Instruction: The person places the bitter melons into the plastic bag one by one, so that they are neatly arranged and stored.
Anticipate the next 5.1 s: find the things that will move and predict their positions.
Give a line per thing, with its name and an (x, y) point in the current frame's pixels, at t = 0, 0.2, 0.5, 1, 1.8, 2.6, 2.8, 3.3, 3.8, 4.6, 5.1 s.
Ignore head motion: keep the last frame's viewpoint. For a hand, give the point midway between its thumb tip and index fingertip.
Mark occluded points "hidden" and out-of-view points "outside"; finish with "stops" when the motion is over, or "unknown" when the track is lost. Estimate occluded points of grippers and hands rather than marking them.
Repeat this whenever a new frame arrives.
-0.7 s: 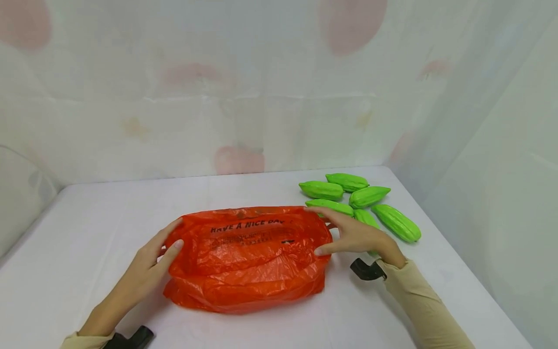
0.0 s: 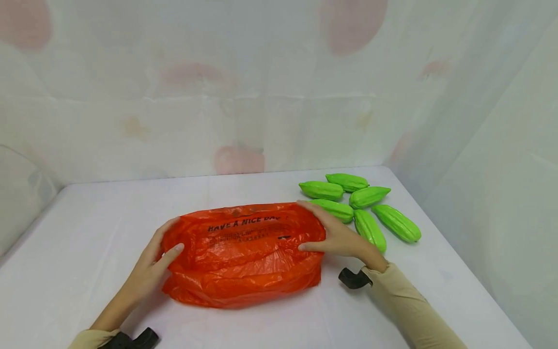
right hand: (292, 225) (292, 223) (291, 221) (295, 216) (314, 207) (318, 212) (319, 212) (319, 214) (318, 214) (319, 208) (320, 205)

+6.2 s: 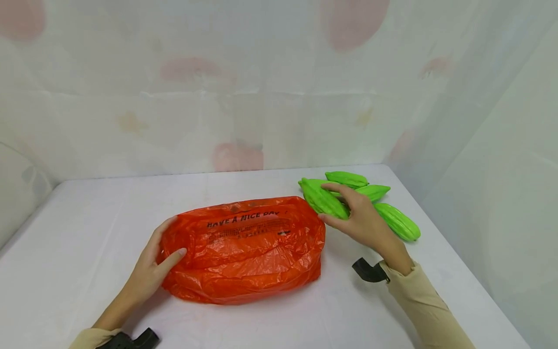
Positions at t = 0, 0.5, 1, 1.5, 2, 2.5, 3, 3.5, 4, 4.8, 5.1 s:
green bitter melon: (323, 200) (315, 205) (302, 210) (279, 217) (267, 218) (255, 224) (242, 228) (230, 235) (223, 241) (217, 246) (213, 249)
right hand: (315, 202) (306, 208) (291, 212) (269, 220) (258, 222) (246, 227) (234, 230) (221, 235) (214, 240) (206, 243) (205, 250)

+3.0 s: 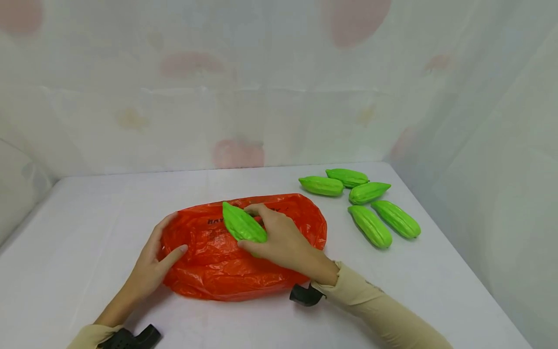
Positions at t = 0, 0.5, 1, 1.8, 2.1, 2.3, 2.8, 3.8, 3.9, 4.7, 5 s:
green bitter melon: (243, 225) (231, 232) (224, 238) (218, 243) (214, 246) (210, 247) (205, 246) (209, 246) stops
right hand: (235, 227) (222, 232) (215, 237) (207, 240) (206, 247) (203, 250) (201, 254) (214, 243) (220, 239) (250, 226) (262, 223)

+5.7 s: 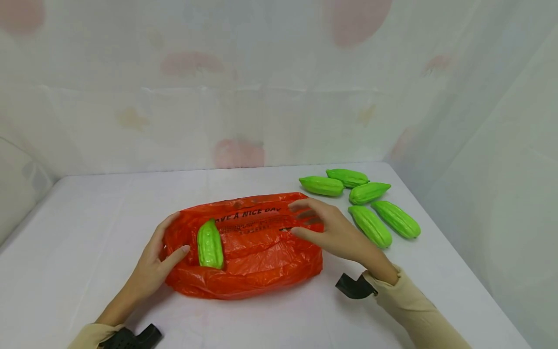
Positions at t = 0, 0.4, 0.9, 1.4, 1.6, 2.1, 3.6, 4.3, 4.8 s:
right hand: (284, 221) (301, 221) (315, 214) (323, 211) (328, 209) (339, 208) (350, 219) stops

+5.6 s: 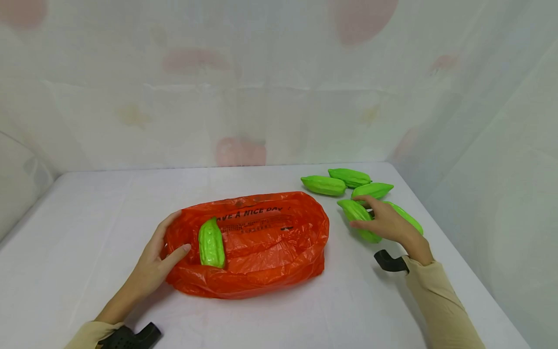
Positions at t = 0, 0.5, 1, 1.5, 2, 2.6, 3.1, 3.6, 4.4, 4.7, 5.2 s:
green bitter melon: (360, 221) (356, 218) (350, 218) (345, 216) (333, 212) (303, 210) (282, 216) (266, 223) (247, 234) (241, 237) (238, 241)
right hand: (347, 212) (343, 208) (337, 207) (332, 207) (320, 203) (289, 200) (268, 207) (252, 214) (235, 226) (229, 228) (226, 230)

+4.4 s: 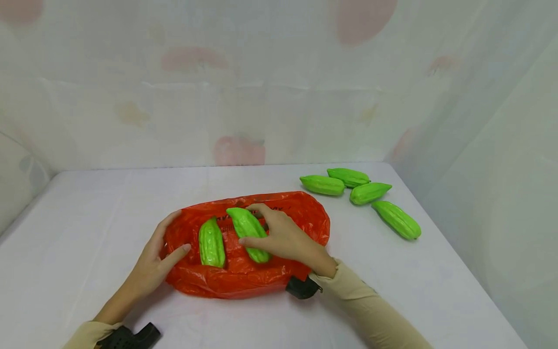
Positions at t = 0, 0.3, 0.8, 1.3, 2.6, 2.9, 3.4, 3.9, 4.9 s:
green bitter melon: (249, 234) (243, 237) (239, 241) (233, 245) stops
right hand: (236, 226) (230, 228) (227, 229) (227, 229) (227, 240) (234, 238) (256, 227) (279, 217) (307, 203)

